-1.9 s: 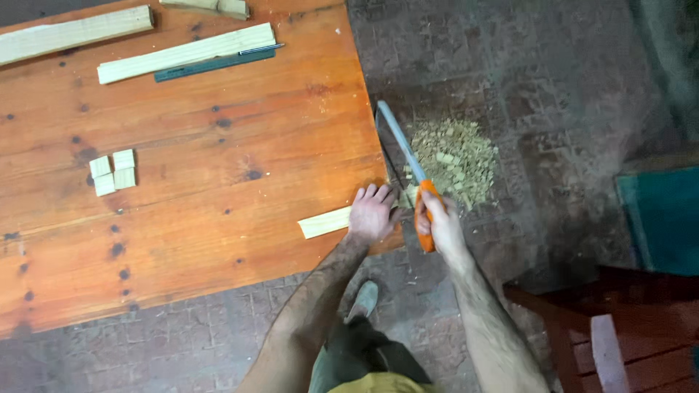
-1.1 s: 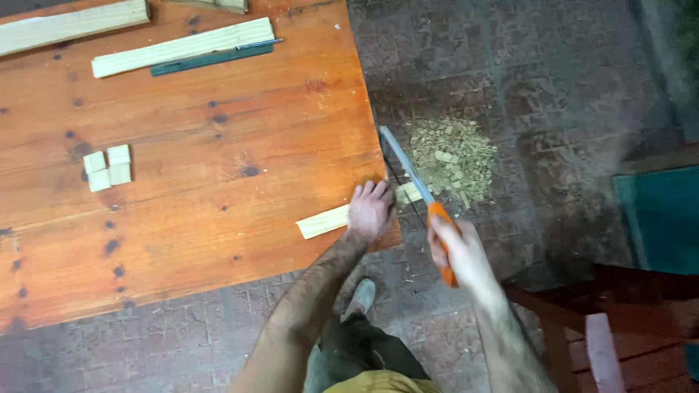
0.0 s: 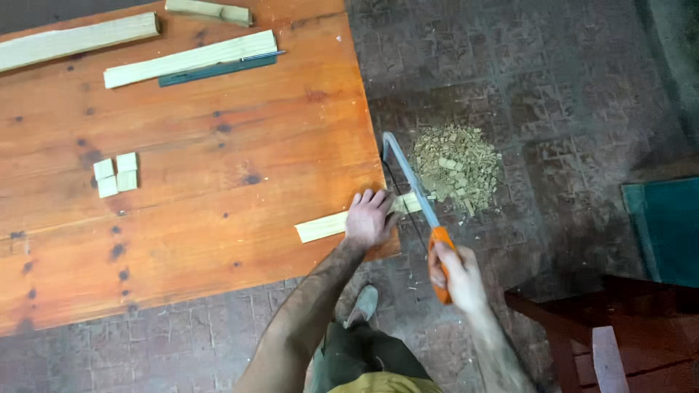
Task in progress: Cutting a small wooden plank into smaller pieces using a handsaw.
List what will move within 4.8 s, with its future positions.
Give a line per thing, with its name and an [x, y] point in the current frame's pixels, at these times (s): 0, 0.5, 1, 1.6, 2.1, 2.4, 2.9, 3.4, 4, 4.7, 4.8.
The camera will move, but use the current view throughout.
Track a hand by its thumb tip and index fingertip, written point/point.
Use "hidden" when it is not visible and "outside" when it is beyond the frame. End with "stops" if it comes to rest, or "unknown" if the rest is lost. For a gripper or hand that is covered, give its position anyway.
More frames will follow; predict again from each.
hacksaw with orange handle: [428, 212] [419, 179] [424, 193] [477, 172] [468, 153] [412, 159] [359, 155] [365, 117] [370, 100] [374, 110] [363, 115]
thin pale wooden plank with cut line: [358, 218] [357, 212] [356, 212] [360, 211] [354, 215] [326, 203] [288, 187] [223, 181] [194, 178] [231, 199] [225, 196]
left hand: [397, 215]/[392, 200] [396, 210]/[391, 196] [397, 208]/[391, 196] [400, 211]/[391, 193] [378, 191]/[367, 203] [345, 170]/[342, 182] [327, 176]/[328, 171] [297, 193]/[290, 156] [255, 183]/[255, 143] [225, 124]/[275, 160] [213, 117]/[269, 165]
right hand: [434, 228]/[429, 259] [421, 193]/[419, 228] [426, 205]/[422, 231] [492, 251]/[471, 263] [471, 237]/[454, 246] [413, 227]/[400, 236] [356, 250]/[347, 250] [338, 296]/[328, 274] [332, 309]/[322, 286] [314, 337]/[306, 306] [294, 347]/[295, 318]

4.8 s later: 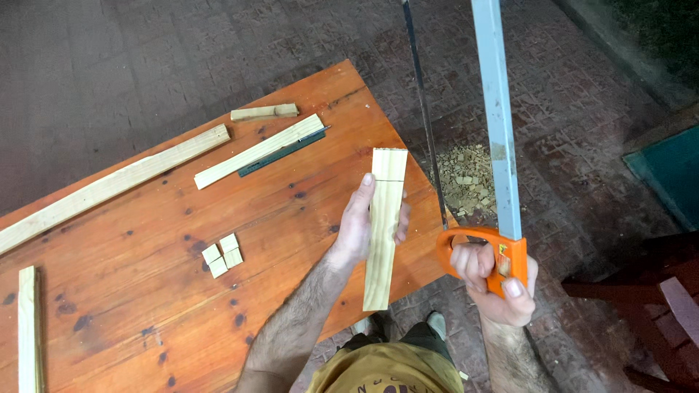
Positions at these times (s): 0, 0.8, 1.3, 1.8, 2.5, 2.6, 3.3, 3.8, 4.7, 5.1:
hacksaw with orange handle: [500, 142] [473, 153] [471, 158] [482, 162] [533, 164] [528, 165] [491, 175] [469, 181] [474, 195] [466, 191]
thin pale wooden plank with cut line: [383, 227] [376, 243] [371, 246] [384, 244] [422, 220] [422, 219] [422, 222] stops
left hand: [368, 176]/[406, 199] [369, 175]/[394, 219] [369, 179]/[389, 219] [383, 179]/[407, 220] [457, 204]/[442, 197] [459, 205]/[443, 196] [450, 216]/[445, 203] stops
right hand: [507, 283]/[485, 278] [490, 292]/[468, 283] [489, 299]/[468, 291] [501, 302]/[479, 294] [558, 264]/[534, 264] [557, 259]/[534, 260] [515, 226]/[508, 237] [497, 227]/[490, 239] [504, 233]/[501, 252] [495, 229]/[490, 248]

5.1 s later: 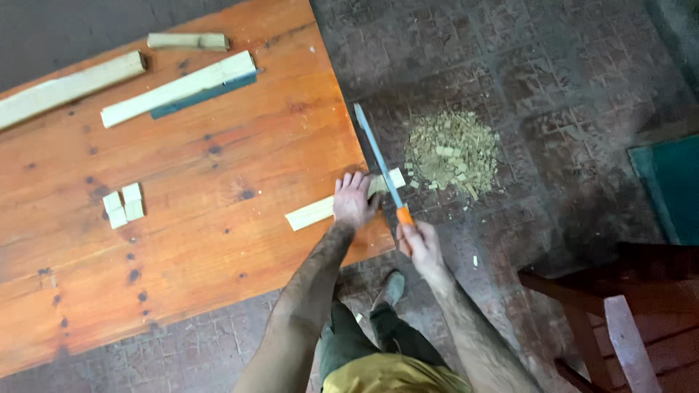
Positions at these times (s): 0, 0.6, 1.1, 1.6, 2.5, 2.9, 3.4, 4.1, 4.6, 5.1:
hacksaw with orange handle: [386, 175] [388, 170] [392, 167] [391, 168] [387, 168] [387, 162] [386, 160] [394, 182] [396, 193] [400, 192]
right hand: [406, 225]/[399, 243] [405, 210]/[401, 235] [410, 211]/[405, 234] [407, 198]/[402, 223] [407, 215]/[404, 236] [402, 200]/[399, 222] [405, 216]/[402, 236] [417, 234]/[415, 257] [418, 241]/[414, 268] [417, 246]/[414, 269]

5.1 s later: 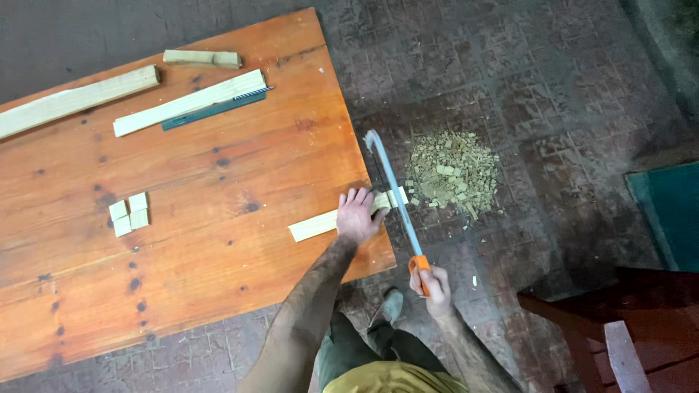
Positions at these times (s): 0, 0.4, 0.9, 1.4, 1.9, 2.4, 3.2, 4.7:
hacksaw with orange handle: [403, 210] [399, 187] [393, 183] [397, 186] [399, 195] [400, 194] [390, 186] [425, 229]
right hand: [419, 263]/[416, 287] [415, 241]/[410, 265] [408, 234]/[405, 258] [413, 240]/[410, 266] [417, 245]/[413, 271] [414, 245]/[411, 271] [399, 225]/[401, 253] [445, 283]/[440, 306]

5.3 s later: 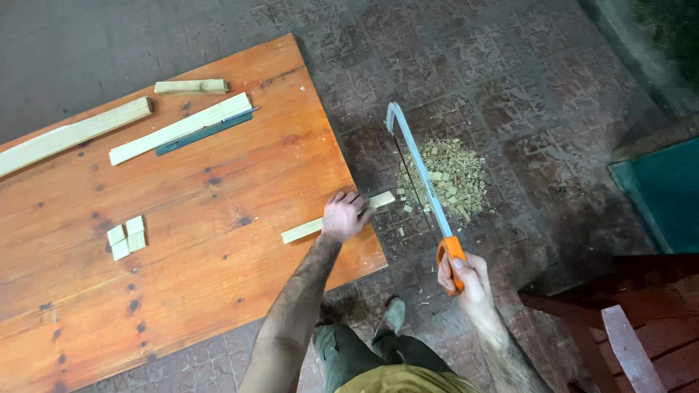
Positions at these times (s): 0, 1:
left hand: [372, 211]/[361, 206] [363, 200]/[358, 183]
right hand: [452, 259]/[445, 278] [439, 249]/[433, 268]

